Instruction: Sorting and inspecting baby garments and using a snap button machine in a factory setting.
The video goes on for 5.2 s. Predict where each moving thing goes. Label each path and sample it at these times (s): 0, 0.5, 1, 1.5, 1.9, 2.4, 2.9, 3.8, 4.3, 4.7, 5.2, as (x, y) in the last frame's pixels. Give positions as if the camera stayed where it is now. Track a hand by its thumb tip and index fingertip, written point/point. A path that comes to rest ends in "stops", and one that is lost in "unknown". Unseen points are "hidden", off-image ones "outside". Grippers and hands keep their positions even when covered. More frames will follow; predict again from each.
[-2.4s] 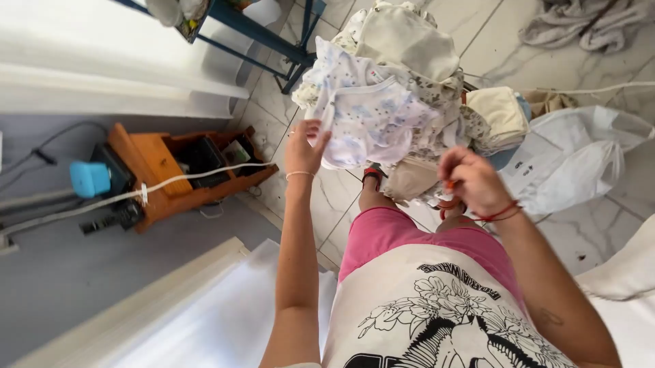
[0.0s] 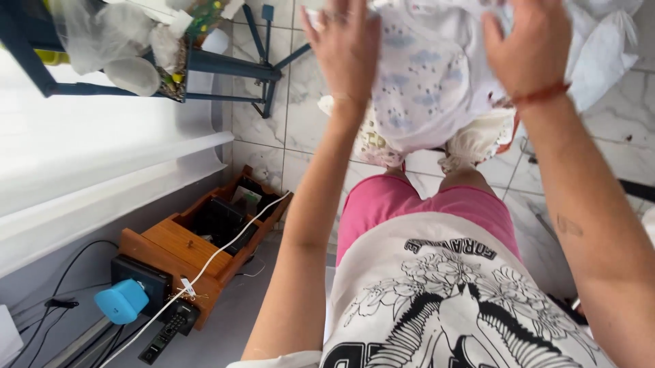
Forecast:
white baby bodysuit with blue cloud print: (430, 66) (434, 72) (431, 78) (437, 83) (437, 87) (435, 91) (435, 87) outside outside outside outside
left hand: (383, 19)/outside (395, 92)/(383, 69) (395, 144)/(414, 136) (429, 153)/(431, 143) (420, 132)/(417, 132) (389, 128)/(409, 120) (393, 136)/(408, 123) outside outside outside outside

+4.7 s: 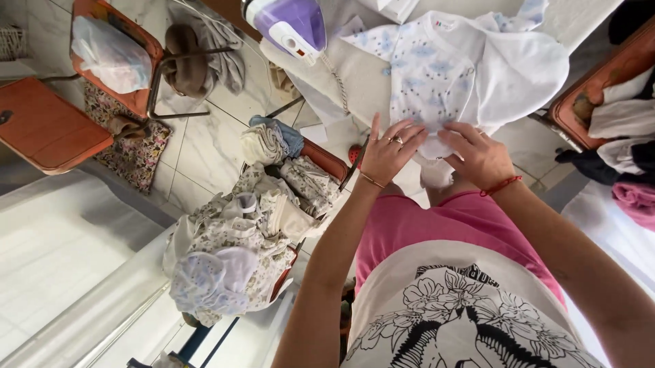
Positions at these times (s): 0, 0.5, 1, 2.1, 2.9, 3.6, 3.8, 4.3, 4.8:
white baby bodysuit with blue cloud print: (466, 77) (460, 72) (459, 74) (456, 83) (454, 84) (450, 86) (448, 86) (455, 85) (457, 88)
left hand: (417, 138)/(426, 131) (410, 142)/(419, 133) (405, 133)/(404, 129) (397, 131)/(396, 132) (422, 138)/(417, 135) (429, 126)/(411, 68) (424, 122)/(413, 76) (419, 141)/(415, 137) (417, 140)/(411, 135)
right hand: (445, 152)/(440, 136) (434, 152)/(430, 135) (433, 137)/(436, 132) (430, 135)/(436, 135) (461, 118)/(461, 117) (434, 131)/(459, 71) (436, 128)/(458, 79) (429, 141)/(432, 138) (432, 140)/(443, 138)

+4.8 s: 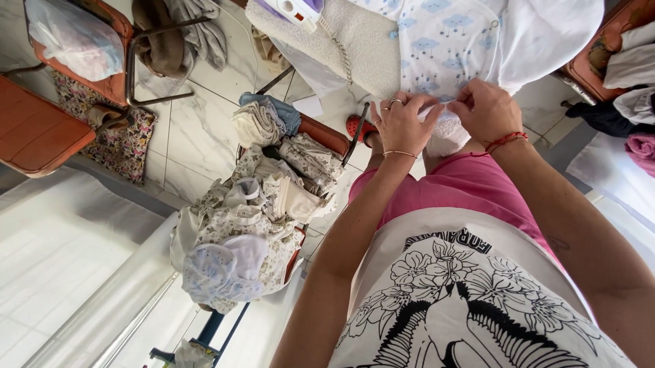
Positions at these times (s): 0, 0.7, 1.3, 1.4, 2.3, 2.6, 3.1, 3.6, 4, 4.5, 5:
white baby bodysuit with blue cloud print: (481, 43) (472, 50) (465, 53) (465, 53) (472, 53) (475, 50) (478, 47) (485, 39) (483, 42) (355, 153) (355, 153)
small orange hand tool: hidden (464, 98) (458, 99) (455, 102) (454, 94) (453, 97) (469, 99) (472, 100) (499, 83) (392, 129) (281, 207)
left hand: (436, 107)/(430, 103) (431, 112)/(427, 107) (432, 115)/(427, 107) (431, 116)/(427, 110) (430, 113)/(426, 110) (432, 108)/(425, 105) (430, 107)/(441, 111) (431, 106)/(443, 108) (436, 106)/(446, 113) (361, 144)/(363, 134) (205, 301)/(211, 303)
right hand: (451, 106)/(463, 102) (448, 101)/(444, 96) (441, 104)/(440, 97) (440, 104)/(439, 98) (453, 95)/(454, 90) (452, 97)/(454, 92) (457, 103)/(457, 95) (459, 102)/(459, 94) (499, 86)/(498, 83) (395, 128)/(395, 124) (280, 200)/(271, 202)

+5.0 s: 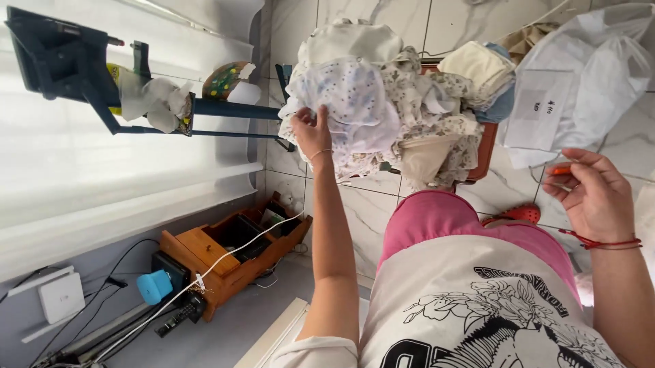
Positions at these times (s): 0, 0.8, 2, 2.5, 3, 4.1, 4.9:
white baby bodysuit with blue cloud print: (343, 107) (622, 192) outside outside outside outside outside
small orange hand tool: (560, 170) outside hidden hidden hidden hidden hidden
left hand: (323, 106)/(306, 111) (568, 185)/outside outside outside outside outside outside
right hand: (576, 167)/(567, 157) outside outside outside outside outside outside

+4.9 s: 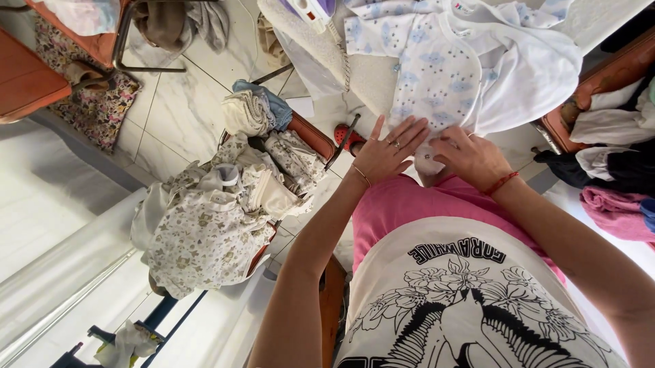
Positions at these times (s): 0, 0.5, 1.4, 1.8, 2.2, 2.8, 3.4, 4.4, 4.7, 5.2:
small orange hand tool: hidden hidden hidden (418, 135) (420, 141) (418, 142) (439, 140) (437, 144) (436, 147) (573, 67)
left hand: (420, 153)/(430, 129) (416, 148)/(414, 143) (409, 139)/(408, 131) (407, 139)/(408, 131) (405, 142)/(411, 132) (405, 142)/(411, 130) (410, 137)/(409, 130) (409, 138)/(421, 144) (409, 139)/(422, 145) (415, 137)/(407, 127)
right hand: (435, 152)/(436, 146) (423, 162)/(431, 144) (453, 151)/(447, 135) (417, 132)/(420, 126) (419, 137)/(419, 133) (418, 137)/(416, 134) (430, 139)/(431, 132) (433, 141)/(432, 138) (433, 143)/(432, 139) (564, 66)/(571, 60)

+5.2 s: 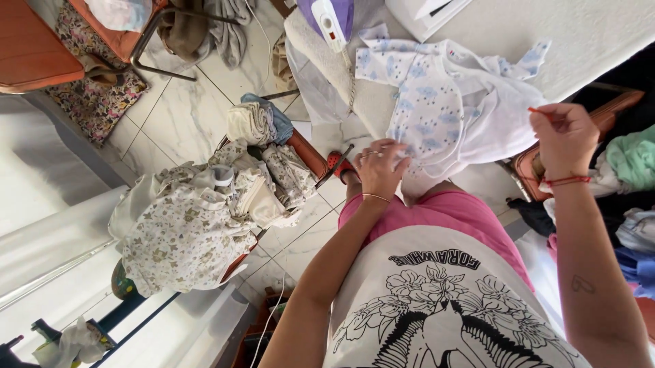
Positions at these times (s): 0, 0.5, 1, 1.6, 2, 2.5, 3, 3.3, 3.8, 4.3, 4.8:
white baby bodysuit with blue cloud print: hidden hidden (404, 131) (160, 270) (117, 317) (145, 265) (130, 277) (121, 278) (123, 274) (129, 250) (127, 251)
white baby bodysuit with blue cloud print: (455, 112) (449, 114) (269, 228) (213, 357) outside outside (130, 346) (108, 339) outside (27, 222) outside
small orange hand tool: (540, 112) (544, 56) (497, 74) hidden hidden hidden hidden hidden hidden hidden hidden
left hand: (408, 159)/(402, 149) (392, 159)/(384, 162) (266, 252)/(265, 260) outside outside outside (132, 352)/(136, 352) (100, 343)/(106, 340) outside outside/(4, 204) outside
right hand: (534, 114)/(540, 110) (528, 60)/(531, 47) (417, 148)/(437, 132) (138, 265)/(146, 257) (132, 318)/(119, 312) (145, 291)/(156, 276) (134, 290)/(139, 286) (126, 298)/(122, 292) (128, 291)/(110, 269) (135, 281)/(111, 258) (131, 286)/(108, 255)

